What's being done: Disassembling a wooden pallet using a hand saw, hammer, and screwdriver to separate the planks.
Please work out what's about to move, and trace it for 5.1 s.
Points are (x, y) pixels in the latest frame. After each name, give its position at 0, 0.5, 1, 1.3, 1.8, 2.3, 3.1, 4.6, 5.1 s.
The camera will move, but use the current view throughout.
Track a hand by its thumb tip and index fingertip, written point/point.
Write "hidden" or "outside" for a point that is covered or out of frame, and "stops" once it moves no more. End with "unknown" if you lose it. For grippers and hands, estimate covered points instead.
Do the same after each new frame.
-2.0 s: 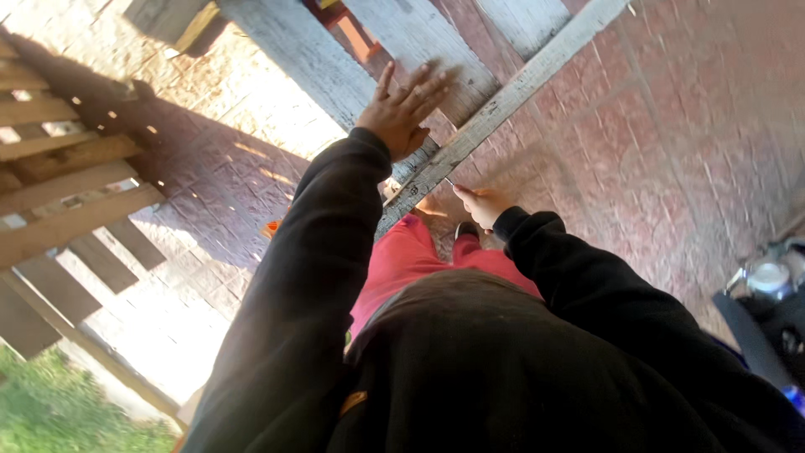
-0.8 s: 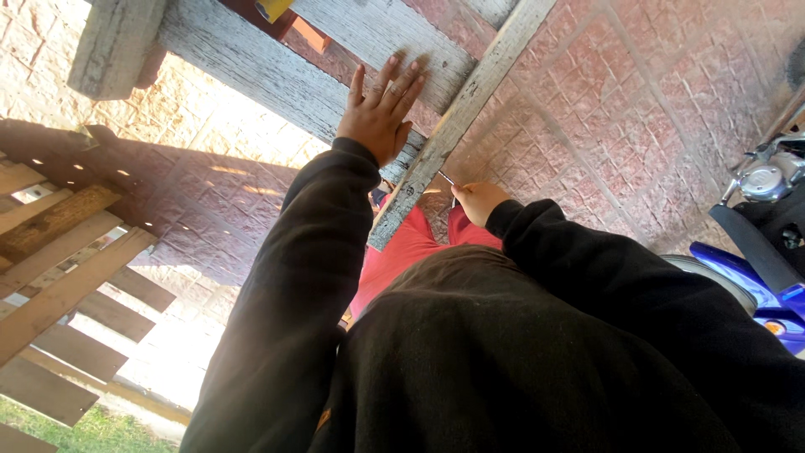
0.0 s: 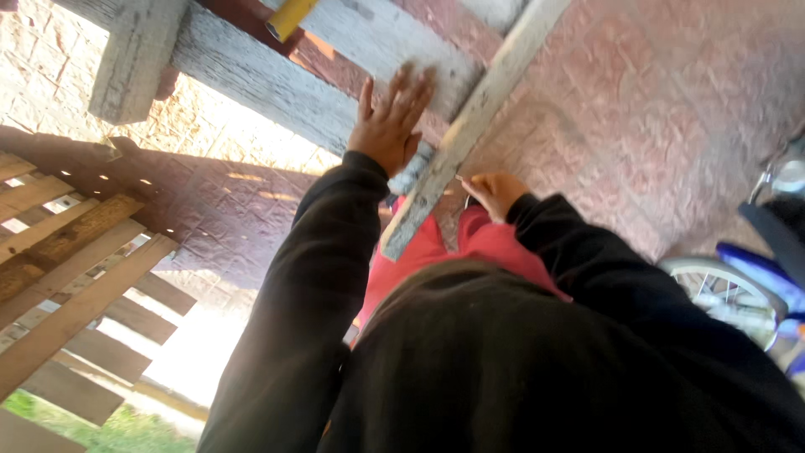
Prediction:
green and black screwdriver: (467, 181) (454, 192) (464, 180) (465, 181) (462, 187) (466, 179) (458, 188) (446, 181) (456, 189)
right hand: (463, 180)/(489, 196) (447, 188)/(471, 207) (455, 180)/(485, 199) (456, 181)/(485, 204) (459, 185)/(484, 211) (456, 176)/(484, 197) (451, 184)/(476, 212) (443, 181)/(454, 193) (458, 193)/(477, 210)

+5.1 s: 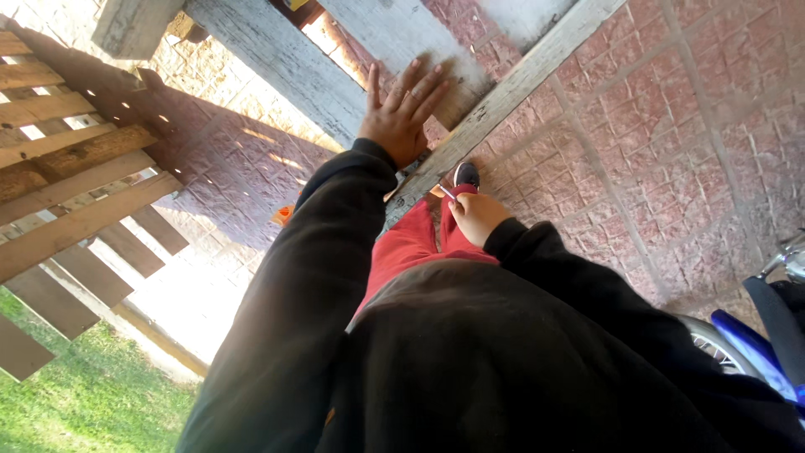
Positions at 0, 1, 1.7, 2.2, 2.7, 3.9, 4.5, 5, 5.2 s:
green and black screwdriver: (449, 194) (441, 209) (438, 222) (432, 100) outside hidden hidden outside outside
yellow-handled hammer: (297, 4) (297, 4) (297, 4) (297, 4) (297, 4) outside (290, 174) (345, 202) (345, 199)
left hand: (419, 119)/(449, 81) (380, 193)/(383, 173) (390, 203)/(396, 198) (394, 214)/(396, 202) (380, 209)/(388, 213) (264, 38)/(271, 28) outside outside outside
right hand: (450, 199)/(466, 219) (439, 212)/(455, 227) (443, 229)/(451, 239) (414, 116)/(433, 111) outside (417, 37)/(437, 12) (273, 184)/(275, 186) (328, 197)/(320, 201) (333, 194)/(329, 202)

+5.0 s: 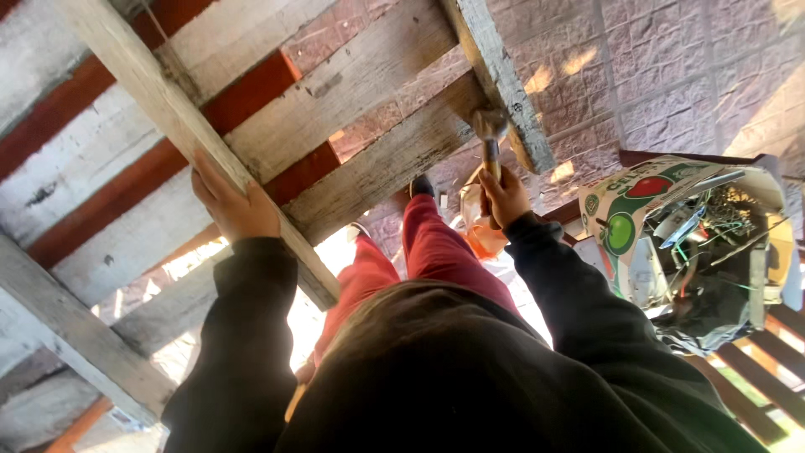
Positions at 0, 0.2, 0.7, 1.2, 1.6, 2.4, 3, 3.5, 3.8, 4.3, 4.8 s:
yellow-handled hammer: (492, 157) (490, 154) (491, 146) (466, 183) (493, 160) (277, 83) (280, 77) (280, 77) (280, 77) (280, 77) (295, 84)
left hand: (249, 185)/(195, 153) (249, 181)/(194, 149) (247, 183)/(192, 152) (251, 186)/(197, 157) (246, 186)/(192, 154) (254, 188)/(203, 157) (465, 101)/(457, 75) (469, 88)/(458, 75) (472, 88)/(460, 78) (389, 153)/(390, 132) (307, 255)/(305, 248)
right hand: (480, 177)/(480, 188) (479, 169)/(484, 177) (479, 166)/(489, 158) (461, 204)/(479, 202) (474, 175)/(488, 176) (318, 148)/(311, 105) (515, 109)/(496, 136) (530, 103)/(510, 142) (525, 112)/(509, 145) (507, 66)/(506, 53) (286, 95)/(306, 75)

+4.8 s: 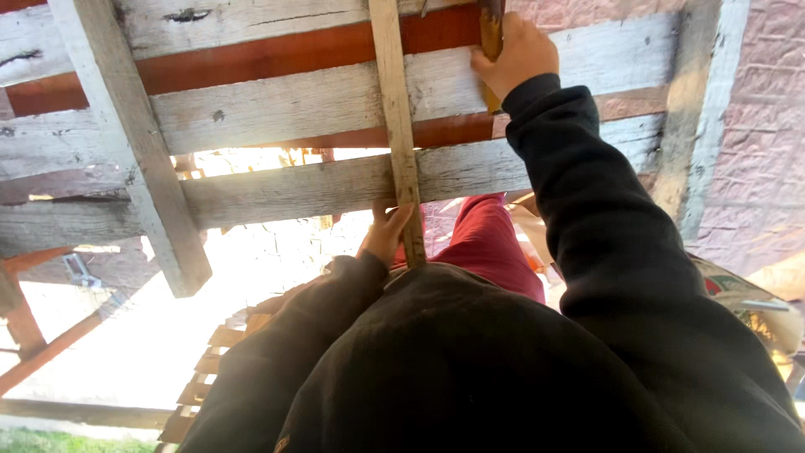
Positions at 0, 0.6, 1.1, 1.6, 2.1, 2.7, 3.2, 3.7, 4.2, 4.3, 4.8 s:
yellow-handled hammer: (492, 38) (513, 61) (432, 215) (445, 209) (473, 230) (429, 205) (409, 266) (374, 236) (382, 250) (385, 235) (347, 229)
left hand: (408, 207)/(398, 198) (377, 231)/(383, 209) (380, 214)/(395, 215) (396, 229)/(399, 217) (395, 220)/(396, 226) (396, 221)/(395, 222) (287, 239)/(298, 242) (132, 227)/(171, 223) (159, 215)/(189, 210) (161, 214)/(189, 208) (169, 211)/(197, 211)
right hand: (470, 44)/(499, 33) (501, 75)/(506, 72) (425, 222)/(426, 221) (430, 224)/(439, 226) (445, 239)/(463, 230) (418, 220)/(436, 217) (393, 285)/(410, 275) (362, 247)/(380, 247) (362, 256)/(402, 248) (363, 237)/(396, 232) (332, 242)/(350, 244)

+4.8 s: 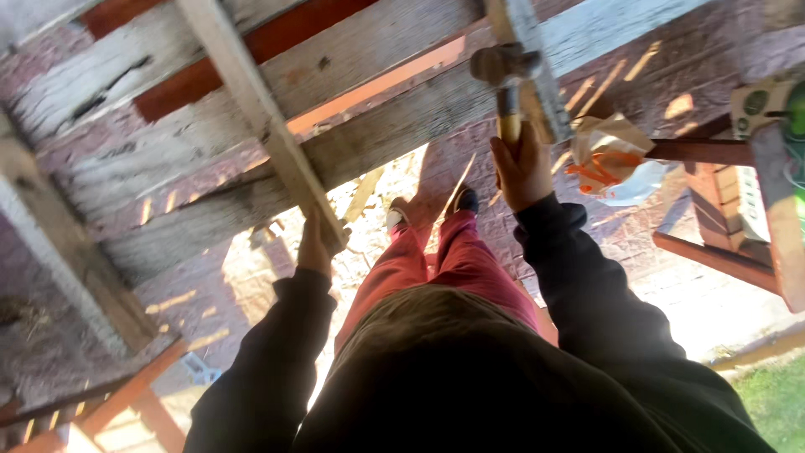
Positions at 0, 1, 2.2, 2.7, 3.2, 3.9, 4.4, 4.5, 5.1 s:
yellow-handled hammer: (508, 111) (417, 164) (362, 129) (346, 166) (361, 170) (356, 187) (354, 161) (372, 156) (348, 174)
left hand: (308, 205)/(324, 208) (314, 200)/(328, 206) (303, 209)/(322, 203) (303, 204)/(322, 201) (302, 204)/(321, 206) (309, 204)/(328, 214) (311, 203)/(326, 223) (323, 212)/(318, 203) (335, 246)/(323, 209)
right hand: (488, 145)/(505, 142) (391, 190)/(404, 162) (348, 162)/(363, 154) (358, 202)/(366, 184) (368, 206)/(376, 189) (370, 228)/(377, 211) (367, 196)/(368, 187) (359, 187)/(369, 177) (362, 210)/(369, 195)

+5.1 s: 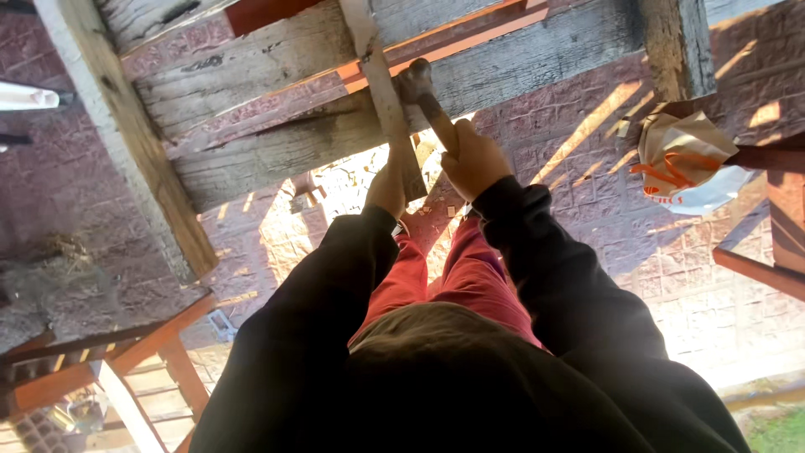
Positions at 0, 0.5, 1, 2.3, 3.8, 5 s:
yellow-handled hammer: (435, 116) (430, 68) (422, 153) (349, 233) (352, 228) (391, 242)
left hand: (408, 195)/(402, 152) (397, 173)/(391, 159) (385, 195)/(391, 155) (128, 185)/(159, 169) (205, 239)/(221, 238) (197, 220)/(223, 216)
right hand: (445, 157)/(454, 142) (437, 119)/(447, 97) (432, 179)/(433, 156) (361, 262)/(362, 252) (350, 260)/(357, 249) (377, 271)/(392, 262)

